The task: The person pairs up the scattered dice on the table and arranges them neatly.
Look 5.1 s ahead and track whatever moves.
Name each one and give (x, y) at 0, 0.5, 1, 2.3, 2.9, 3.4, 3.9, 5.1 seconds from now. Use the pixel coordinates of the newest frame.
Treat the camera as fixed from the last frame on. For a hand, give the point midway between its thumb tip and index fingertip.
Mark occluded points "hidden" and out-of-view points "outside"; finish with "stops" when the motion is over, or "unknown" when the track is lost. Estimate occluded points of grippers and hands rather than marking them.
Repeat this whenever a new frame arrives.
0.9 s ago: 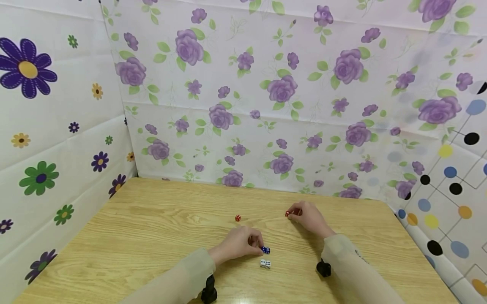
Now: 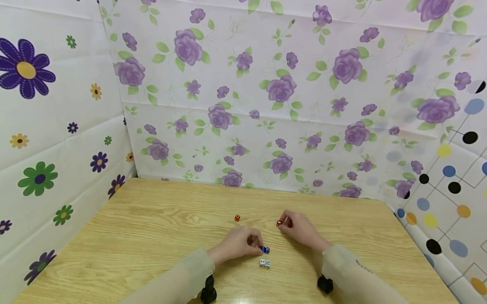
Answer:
red die: (279, 223) (271, 230) (268, 235) stops
left hand: (259, 248) (259, 248) (259, 248) (260, 248) (260, 248) (255, 247) (242, 228) (236, 218)
right hand: (275, 223) (269, 230) (266, 235) stops

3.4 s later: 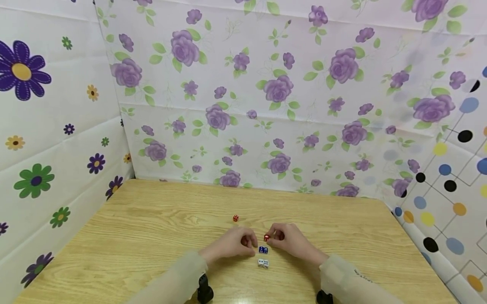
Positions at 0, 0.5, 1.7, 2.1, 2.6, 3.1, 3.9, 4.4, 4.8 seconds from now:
red die: (235, 218) hidden (236, 219) (240, 223) (247, 228) (252, 232) (258, 236) stops
left hand: (253, 247) (240, 228) (234, 218) (238, 222) (244, 226) (249, 231) (255, 235) stops

